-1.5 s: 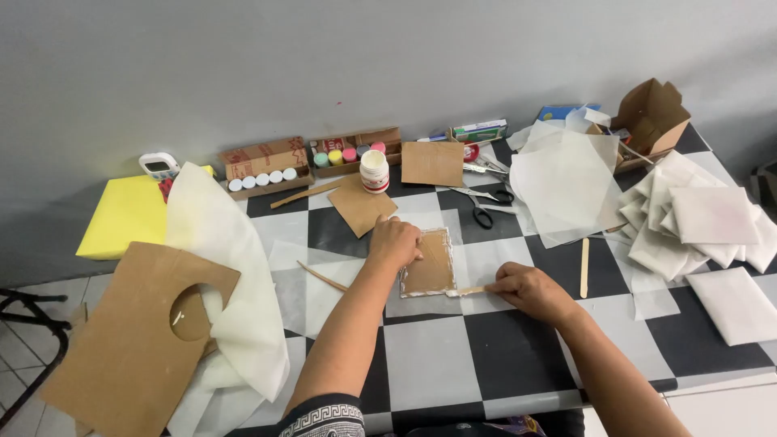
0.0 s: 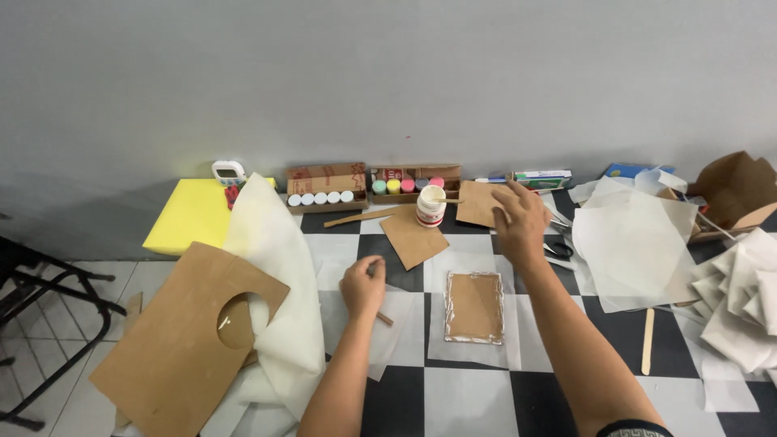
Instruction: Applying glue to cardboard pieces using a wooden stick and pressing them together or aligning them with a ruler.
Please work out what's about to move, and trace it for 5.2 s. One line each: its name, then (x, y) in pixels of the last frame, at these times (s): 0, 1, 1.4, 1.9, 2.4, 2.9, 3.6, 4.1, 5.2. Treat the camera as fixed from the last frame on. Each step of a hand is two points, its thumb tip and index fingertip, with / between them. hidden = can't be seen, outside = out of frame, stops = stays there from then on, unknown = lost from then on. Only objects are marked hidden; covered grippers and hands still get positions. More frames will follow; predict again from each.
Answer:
thin translucent paper strip: hidden hidden (493, 279) (481, 282) (585, 283) hidden hidden hidden hidden
left hand: (380, 262)/(380, 260) (485, 258)/(483, 256) (510, 262)/(510, 260) (496, 259)/(496, 260) (428, 255)/(427, 253) (420, 297)/(416, 289) (479, 315)/(480, 311) (482, 311)/(497, 287) (482, 314)/(481, 320)
right hand: (497, 209)/(494, 193) (573, 261)/(577, 262) (512, 282)/(513, 273) (507, 296)/(499, 293) (612, 283)/(599, 278) (526, 309)/(518, 299) (531, 313)/(525, 300) (510, 341)/(502, 339) (559, 238)/(558, 229)

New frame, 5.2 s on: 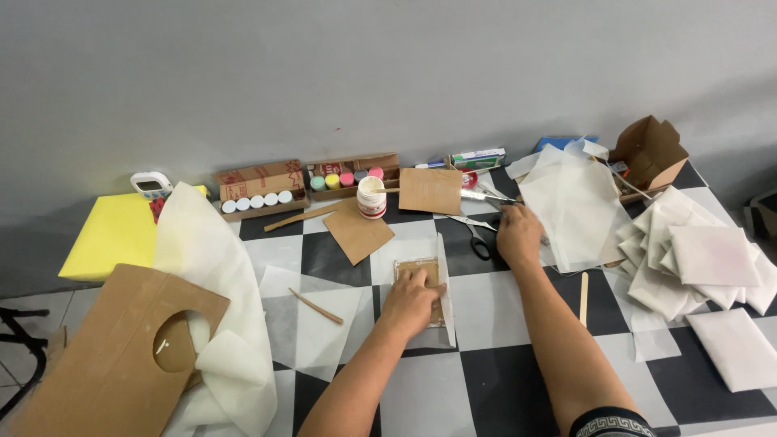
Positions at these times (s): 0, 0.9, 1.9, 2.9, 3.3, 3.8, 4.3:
clear plastic ruler: (498, 198) (510, 255) (460, 245) (485, 256) (482, 254) (483, 261) (498, 281)
right hand: (503, 216)/(502, 208) (524, 266)/(519, 257) (448, 254)/(450, 241) (460, 261)/(454, 253) (459, 253)/(450, 243) (460, 260)/(453, 254) (473, 279)/(466, 270)

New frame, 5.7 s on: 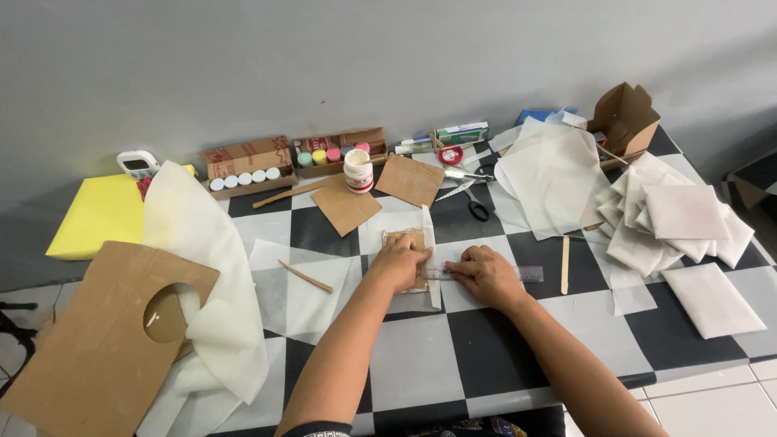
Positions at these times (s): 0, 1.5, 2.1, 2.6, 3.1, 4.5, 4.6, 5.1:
translucent white wrapping sheet: (403, 261) (401, 261) (401, 261) (400, 261) (412, 271) (418, 278) stops
clear plastic ruler: (482, 273) (486, 273) (477, 237) (483, 229) (505, 245) (516, 269) (510, 265) (514, 271)
left hand: (415, 269)/(428, 259) (416, 272)/(426, 260) (416, 273)/(421, 264) (417, 271)/(424, 261) (424, 237)/(434, 242) (379, 278)/(371, 254) (392, 286)/(380, 255) (410, 286)/(407, 264)
right hand: (456, 273)/(451, 267) (458, 274)/(453, 266) (455, 234)/(449, 227) (471, 222)/(465, 214) (499, 229)/(491, 227) (505, 238)/(499, 231) (496, 243)/(492, 232) (489, 260)/(479, 254)

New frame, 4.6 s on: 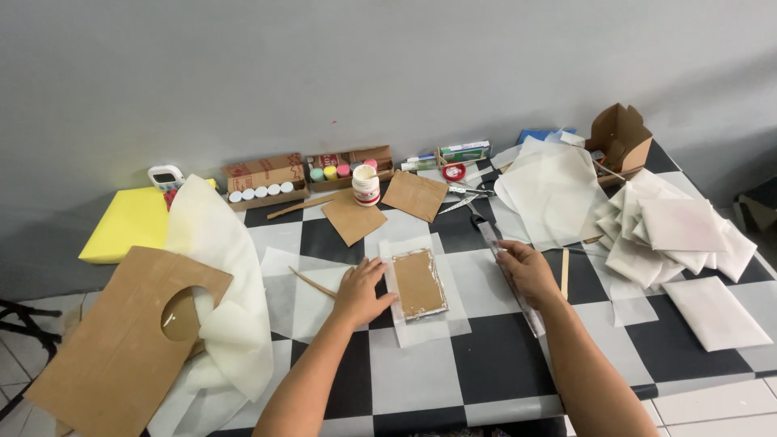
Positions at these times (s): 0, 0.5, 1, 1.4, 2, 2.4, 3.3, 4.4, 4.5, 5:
clear plastic ruler: (511, 278) (515, 284) (498, 284) (491, 282) (489, 270) (485, 268) (484, 283) (491, 279) (487, 282) (486, 287)
left hand: (395, 295)/(385, 266) (413, 296)/(410, 275) (420, 301)/(414, 283) (420, 298)/(433, 275) (419, 299)/(429, 279) (418, 299)/(427, 280) (419, 298)/(423, 274) stops
right hand: (497, 256)/(494, 246) (491, 272)/(481, 266) (476, 273)/(466, 268) (465, 278)/(455, 273) (466, 265)/(455, 257) (463, 264)/(453, 258) (460, 281)/(449, 275) (467, 277)/(459, 272) (464, 282)/(456, 278) (461, 293)/(455, 291)

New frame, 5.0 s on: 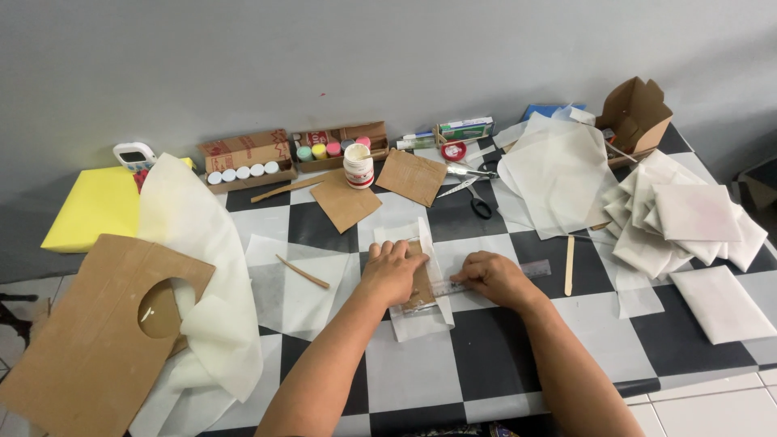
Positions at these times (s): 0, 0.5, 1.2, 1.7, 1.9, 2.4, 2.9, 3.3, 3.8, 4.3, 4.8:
clear plastic ruler: (489, 278) (488, 281) (483, 247) (475, 233) (474, 235) (477, 238) (478, 253) (486, 256) (487, 267) (486, 271) (481, 248)
left hand: (415, 288)/(423, 258) (415, 289)/(422, 259) (415, 288)/(419, 272) (413, 292)/(419, 274) (413, 291)/(420, 271) (415, 291)/(419, 272) (414, 288)/(416, 246) (417, 287)/(417, 263) (417, 289)/(416, 262) (416, 289)/(416, 262) (412, 287)/(415, 250)
right hand: (462, 284)/(456, 281) (462, 287)/(456, 285) (457, 243)/(450, 241) (450, 226)/(440, 223) (444, 233)/(440, 224) (446, 242)/(441, 233) (446, 263)/(443, 254) (456, 265)/(452, 255) (461, 284)/(453, 276) (461, 293)/(452, 283) (450, 252)/(448, 245)

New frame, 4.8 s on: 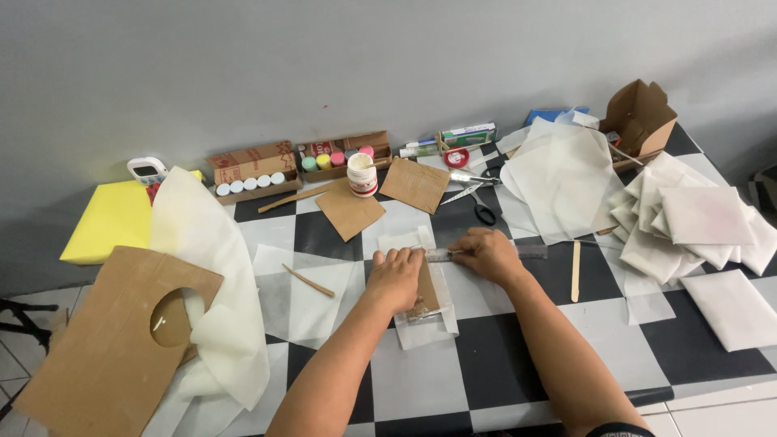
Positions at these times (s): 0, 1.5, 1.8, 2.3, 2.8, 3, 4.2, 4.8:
glue-edged cardboard rectangle: (415, 284) (391, 265) (395, 262) stops
translucent white wrapping sheet: (416, 288) (390, 268) stops
clear plastic ruler: (486, 254) (503, 252) (498, 249) (495, 249) (489, 257) (489, 263) (487, 252) (497, 245)
left hand: (417, 293)/(419, 256) (366, 262)/(379, 232) (419, 257)/(410, 235) (407, 254)/(409, 232) (410, 257)/(412, 233) (418, 258)/(413, 234) (427, 294)/(414, 227) (430, 295)/(413, 230)
right hand: (454, 258)/(452, 250) (479, 254)/(481, 231) (479, 251)/(483, 239) (477, 235)/(467, 225) (456, 253)/(451, 245) (454, 255)/(449, 246) (453, 257)/(447, 249) (462, 244)/(458, 234)

